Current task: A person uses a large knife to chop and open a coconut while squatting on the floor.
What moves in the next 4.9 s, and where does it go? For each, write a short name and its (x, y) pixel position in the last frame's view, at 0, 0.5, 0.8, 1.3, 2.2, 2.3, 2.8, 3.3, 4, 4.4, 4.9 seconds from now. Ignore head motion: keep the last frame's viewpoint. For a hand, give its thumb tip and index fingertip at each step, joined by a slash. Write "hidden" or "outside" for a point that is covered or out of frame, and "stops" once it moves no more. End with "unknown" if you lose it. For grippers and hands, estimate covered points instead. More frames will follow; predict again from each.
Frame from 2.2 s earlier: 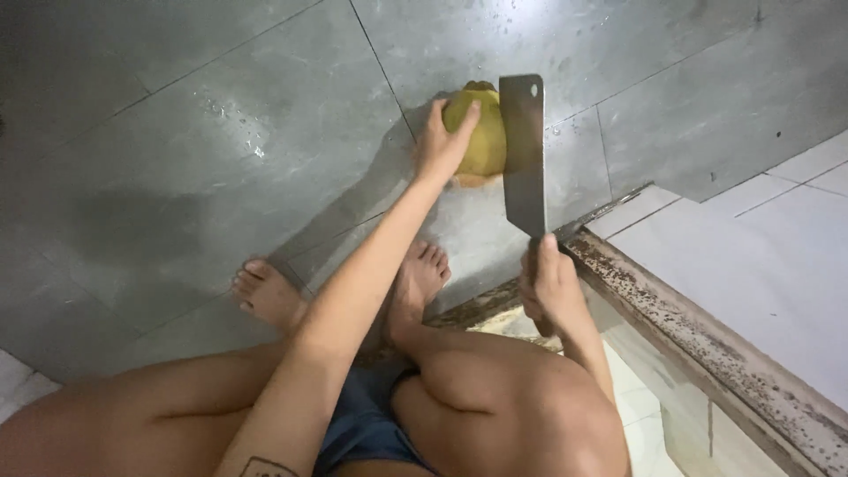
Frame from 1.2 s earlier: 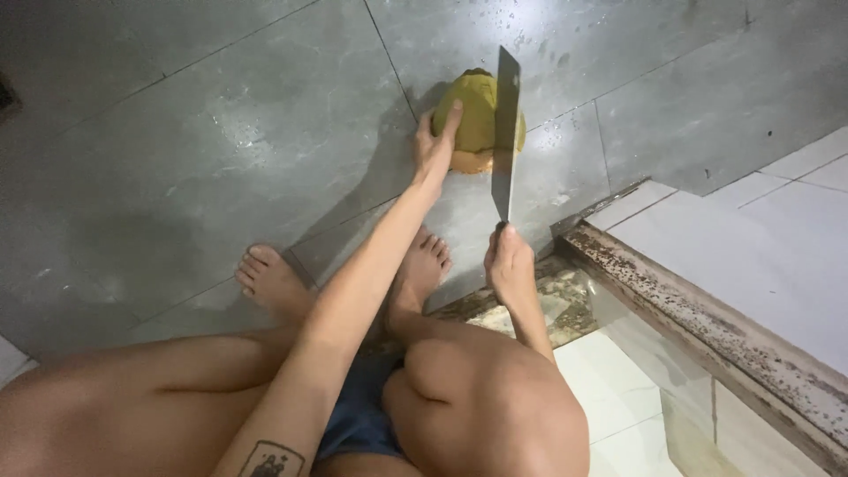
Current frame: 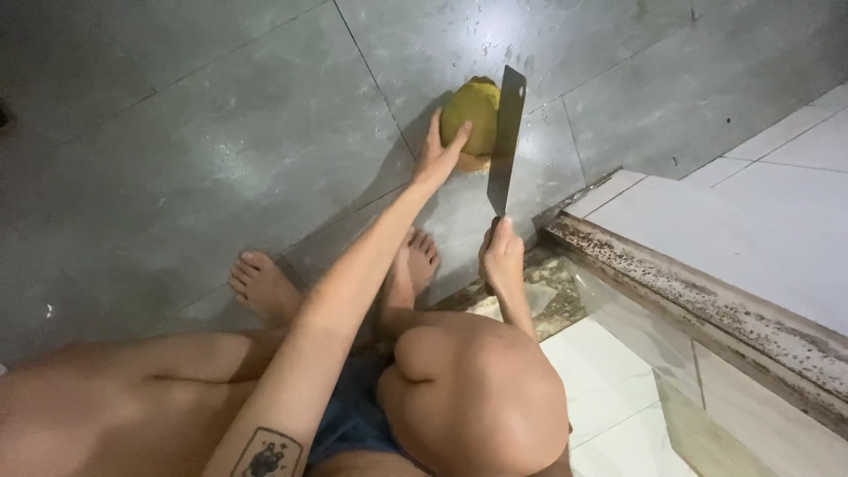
green coconut: (480, 125) (584, 15) (448, 56) (425, 84) (452, 58) (456, 85) (446, 73) (454, 59) (434, 116) (430, 99) (441, 126)
large cleaver with wooden handle: (505, 155) (645, 104) (472, 91) (428, 135) (475, 106) (481, 117) (462, 110) (493, 99) (458, 158) (461, 146) (467, 138)
right hand: (512, 220)/(486, 254) (567, 181)/(525, 186) (474, 167)/(455, 207) (443, 185)/(428, 217) (486, 171)/(464, 216) (493, 168)/(468, 216) (453, 169)/(449, 204) (464, 194)/(466, 223) (447, 201)/(465, 223) (446, 195)/(464, 216) (446, 204)/(452, 230)

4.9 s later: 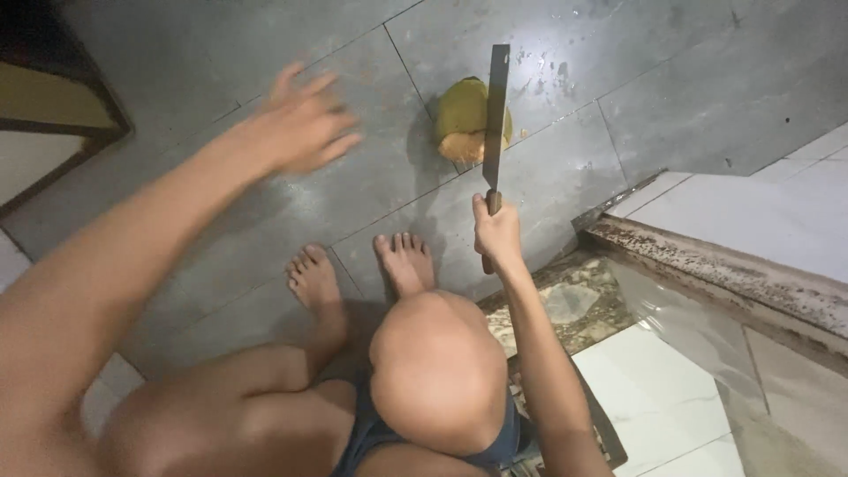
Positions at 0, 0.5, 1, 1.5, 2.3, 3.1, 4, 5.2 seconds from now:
green coconut: (472, 122) (438, 113) (443, 98) (419, 80) (419, 85) (419, 104) outside (439, 58)
large cleaver with wooden handle: (496, 133) (532, 72) (514, 44) (479, 27) (446, 68) (437, 109) (648, 37) (461, 72)
left hand: (367, 137)/(365, 120) (341, 182)/(345, 168) (427, 60)/(421, 71) (425, 103)/(387, 57) (440, 119)/(406, 67) (410, 93)/(390, 106) (443, 28)/outside (454, 63)/(432, 41)
right hand: (477, 195)/(483, 219) (499, 142)/(491, 173) (477, 105)/(484, 106) (456, 93)/(458, 96) (452, 134)/(454, 159) (437, 175)/(440, 193) (559, 148)/(552, 163) (463, 128)/(469, 158)

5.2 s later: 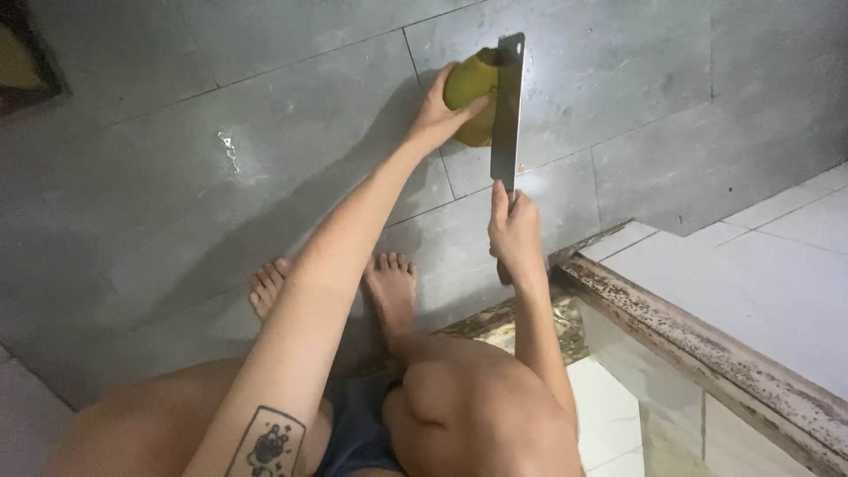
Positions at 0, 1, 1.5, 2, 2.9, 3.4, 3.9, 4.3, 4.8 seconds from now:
green coconut: (477, 98) (463, 152) (482, 143) (615, 93) (494, 163) (477, 175) (475, 128) (447, 170) (447, 143)
large cleaver with wooden handle: (507, 127) (491, 158) (519, 169) (665, 170) (532, 176) (498, 176) (522, 156) (489, 162) (483, 152)
left hand: (486, 102)/(459, 68) (470, 132)/(432, 131) (476, 145)/(439, 119) (603, 74)/outside (488, 157)/(451, 134) (457, 193)/(441, 187) (448, 136)/(425, 116) (418, 170)/(405, 165) (422, 153)/(397, 131)
right hand: (499, 184)/(500, 215) (493, 216)/(489, 232) (501, 251)/(499, 253) (576, 254)/(573, 273) (530, 259)/(494, 294) (508, 239)/(494, 280) (496, 245)/(496, 256) (481, 239)/(478, 246) (477, 235)/(476, 256)

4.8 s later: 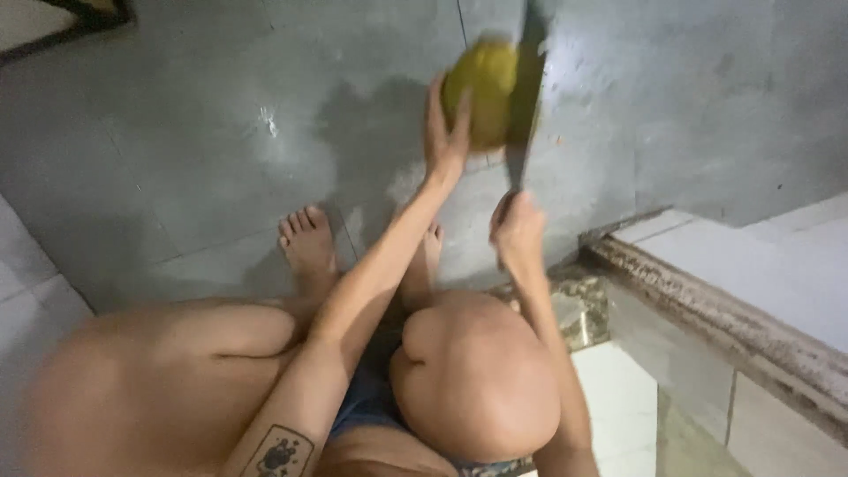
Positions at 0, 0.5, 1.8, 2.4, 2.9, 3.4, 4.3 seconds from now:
green coconut: (490, 93) (489, 101) (474, 130) (480, 129) (473, 125) (472, 126) (606, 35)
large cleaver with wooden handle: (525, 110) (510, 127) (504, 124) (515, 127) (497, 137) (496, 140) (660, 126)
left hand: (466, 93)/(442, 76) (462, 113)/(449, 90) (467, 100)/(443, 105) (483, 118)/(461, 92) (471, 110)/(453, 90) (472, 122)/(445, 90) unknown
right hand: (509, 196)/(506, 217) (514, 184)/(493, 219) (510, 179)/(495, 229) (521, 174)/(499, 218) (507, 189)/(498, 239) (503, 193)/(497, 239) (555, 227)/(528, 236)

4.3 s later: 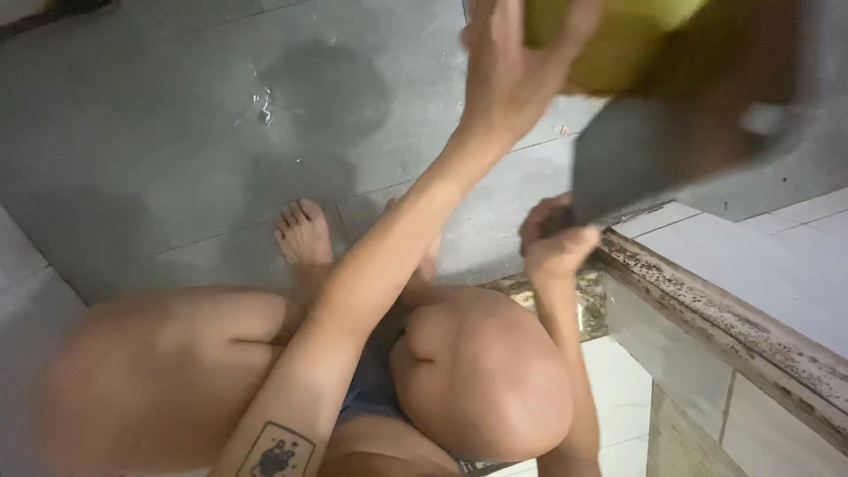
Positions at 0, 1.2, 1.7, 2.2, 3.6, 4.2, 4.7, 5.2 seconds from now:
green coconut: (623, 27) (469, 120) (544, 54) (480, 93) (538, 54) (510, 66) (575, 58) (494, 111)
large cleaver with wooden handle: (676, 126) (486, 134) (581, 126) (510, 124) (557, 129) (528, 132) (598, 137) (523, 161)
right hand: (561, 229)/(533, 236) (504, 191)/(483, 245) (554, 210)/(523, 243) (515, 180)/(499, 226) (528, 210)/(522, 232) (511, 215)/(514, 202) (549, 228)/(547, 250) (529, 212)/(508, 251)

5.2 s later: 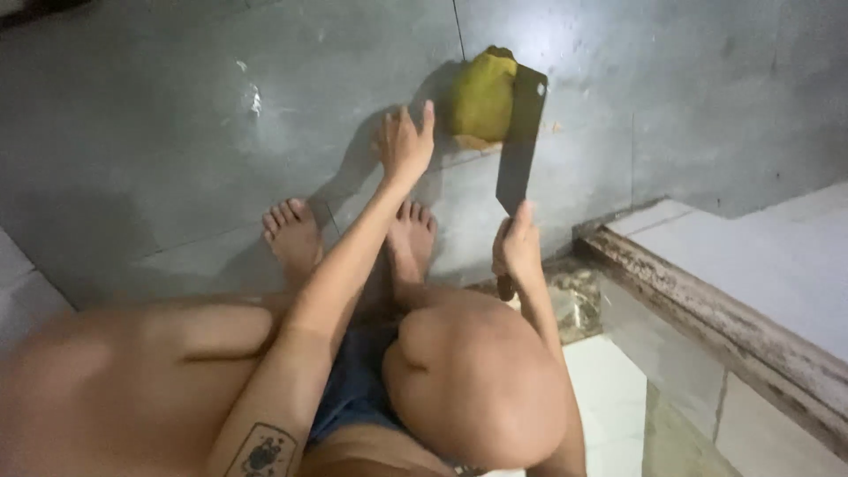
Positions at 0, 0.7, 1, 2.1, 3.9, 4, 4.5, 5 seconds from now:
green coconut: (490, 99) (616, 40) (506, 104) (516, 99) (471, 97) (475, 119) (635, 63) (505, 102)
large cleaver with wooden handle: (521, 151) (664, 137) (540, 154) (531, 164) (492, 155) (496, 174) (630, 156) (518, 156)
left hand: (445, 97)/(425, 95) (581, 20)/outside (438, 100)/(428, 121) (458, 80)/(442, 64) (426, 124)/(414, 100) (437, 110)/(422, 81) (575, 56)/outside (478, 90)/(463, 67)
right hand: (526, 203)/(505, 243) (579, 224)/(551, 258) (534, 219)/(516, 231) (522, 227)/(512, 230) (495, 227)/(486, 249) (499, 222)/(484, 260) (566, 244)/(552, 243) (519, 227)/(508, 239)

